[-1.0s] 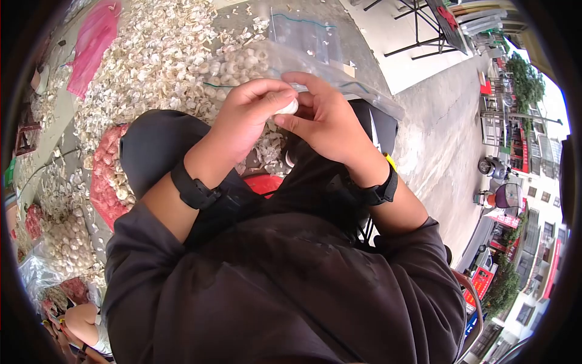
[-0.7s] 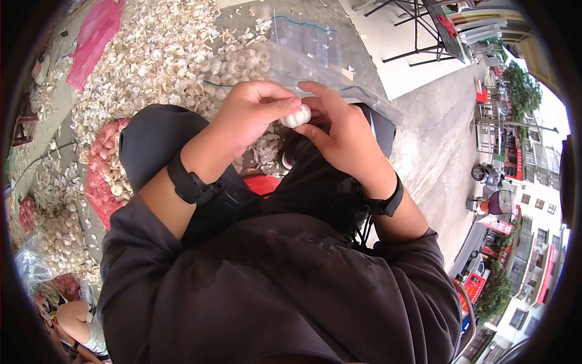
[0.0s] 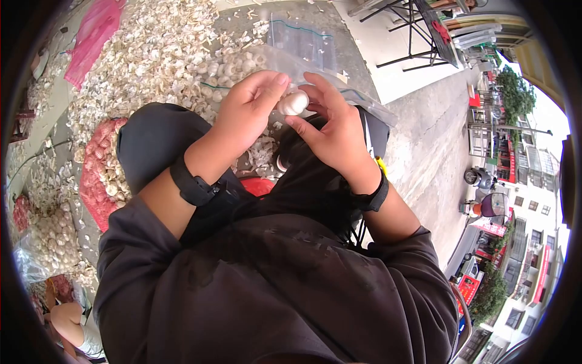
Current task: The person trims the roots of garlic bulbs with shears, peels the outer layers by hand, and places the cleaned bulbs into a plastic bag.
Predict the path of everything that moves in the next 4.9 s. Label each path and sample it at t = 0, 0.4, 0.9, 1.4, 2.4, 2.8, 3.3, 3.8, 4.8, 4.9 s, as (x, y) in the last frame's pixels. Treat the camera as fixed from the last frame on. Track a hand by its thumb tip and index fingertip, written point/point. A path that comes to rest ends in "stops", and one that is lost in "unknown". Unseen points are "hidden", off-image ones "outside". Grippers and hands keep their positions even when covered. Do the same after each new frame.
white garlic bulb: (294, 102) (298, 106) (302, 111) (309, 106) (310, 106) (308, 111) (406, 118) hidden hidden hidden
clear plastic zip bag of garlic: (293, 67) (293, 67) (293, 67) (293, 67) (293, 67) (293, 67) (293, 67) (308, 80) stops
left hand: (290, 88)/(291, 87) (292, 98)/(295, 98) (293, 121)/(297, 104) (292, 115)/(299, 103) (291, 120)/(292, 105) (286, 119)/(290, 109) (287, 106)/(289, 102) stops
right hand: (289, 122)/(309, 76) (296, 124)/(303, 83) (305, 130)/(306, 92) (310, 125)/(310, 88) (306, 123)/(312, 90) (305, 126)/(308, 98) (414, 117)/(404, 105) (386, 124)/(376, 115) (393, 135)/(380, 120) (391, 130)/(383, 116)

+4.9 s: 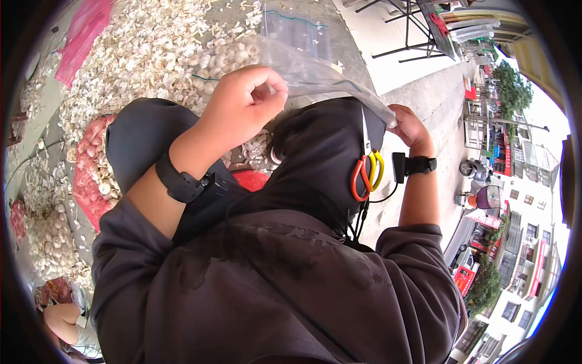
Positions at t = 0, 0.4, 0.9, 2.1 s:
left hand: (281, 97)/(283, 95) (284, 97)/(282, 97) (285, 97)/(281, 96) (268, 70)/(268, 71)
right hand: (389, 121)/(380, 108) (383, 121)/(375, 114) (375, 106)/(373, 95) (369, 104)/(353, 80)

